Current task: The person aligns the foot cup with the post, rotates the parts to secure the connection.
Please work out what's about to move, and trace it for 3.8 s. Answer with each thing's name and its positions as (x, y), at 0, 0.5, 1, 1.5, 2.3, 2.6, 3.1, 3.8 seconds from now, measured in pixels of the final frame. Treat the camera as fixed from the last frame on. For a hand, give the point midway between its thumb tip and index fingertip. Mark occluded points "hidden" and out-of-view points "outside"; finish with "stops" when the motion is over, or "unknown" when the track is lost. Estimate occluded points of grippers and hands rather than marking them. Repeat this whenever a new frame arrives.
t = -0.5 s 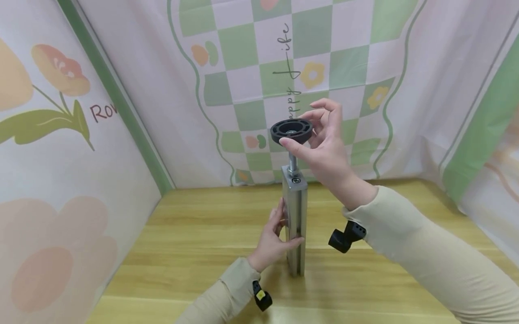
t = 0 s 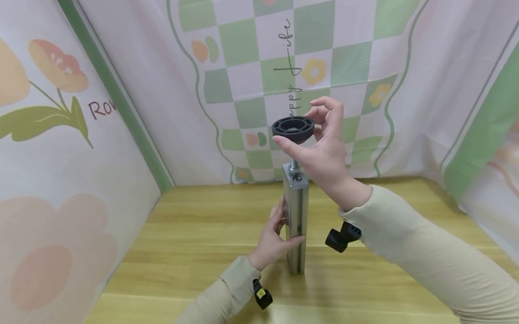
right hand: (303, 123) (304, 115) (303, 118) (305, 123) (299, 128) (299, 129) (298, 129) (305, 108)

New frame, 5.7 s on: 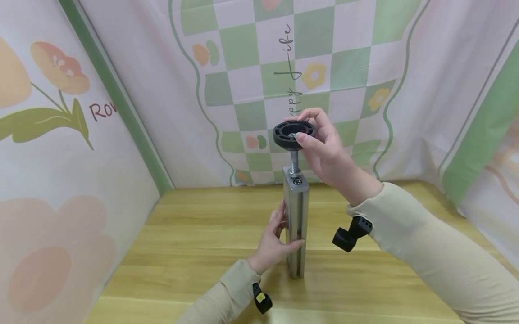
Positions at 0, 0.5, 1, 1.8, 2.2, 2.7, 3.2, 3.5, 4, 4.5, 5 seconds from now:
right hand: (309, 130) (303, 132) (300, 131) (301, 116) (303, 120) (303, 122) (301, 129) (303, 133) (307, 128) (308, 115) (304, 119)

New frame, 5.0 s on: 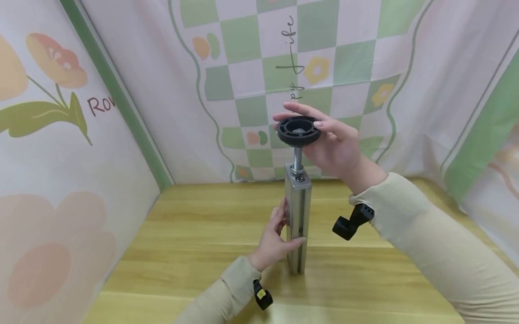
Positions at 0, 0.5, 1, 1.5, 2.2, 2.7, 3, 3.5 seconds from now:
right hand: (308, 114) (309, 118) (304, 128) (305, 127) (319, 112) (313, 114) (313, 116) (312, 119)

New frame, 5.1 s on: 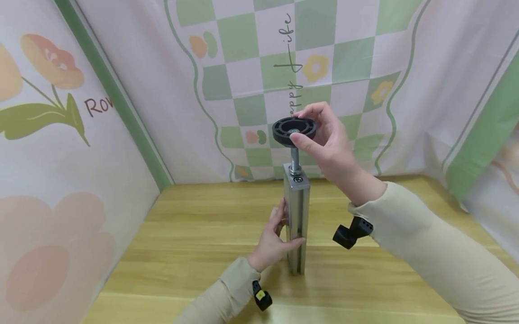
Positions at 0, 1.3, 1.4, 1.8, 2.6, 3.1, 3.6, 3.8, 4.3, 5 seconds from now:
right hand: (307, 128) (305, 115) (305, 113) (305, 113) (305, 123) (307, 122) (309, 123) (307, 125) (305, 128) (313, 113)

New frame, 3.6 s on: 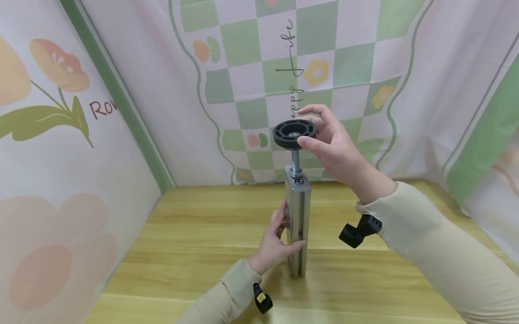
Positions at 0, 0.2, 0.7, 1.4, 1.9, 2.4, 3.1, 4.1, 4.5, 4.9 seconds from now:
right hand: (310, 126) (308, 128) (306, 131) (314, 116) (310, 117) (310, 122) (309, 129) (304, 134) (305, 135) (315, 123)

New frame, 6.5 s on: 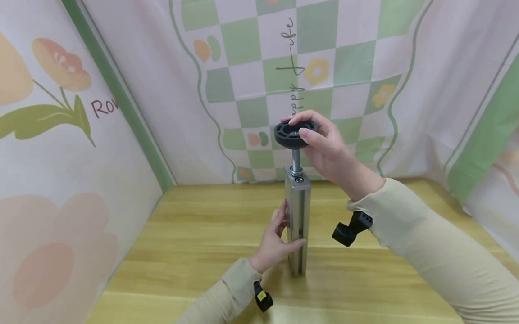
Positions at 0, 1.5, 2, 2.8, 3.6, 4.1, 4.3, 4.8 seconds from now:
right hand: (306, 129) (301, 131) (309, 114) (306, 119) (307, 123) (304, 128) (304, 130) (302, 131)

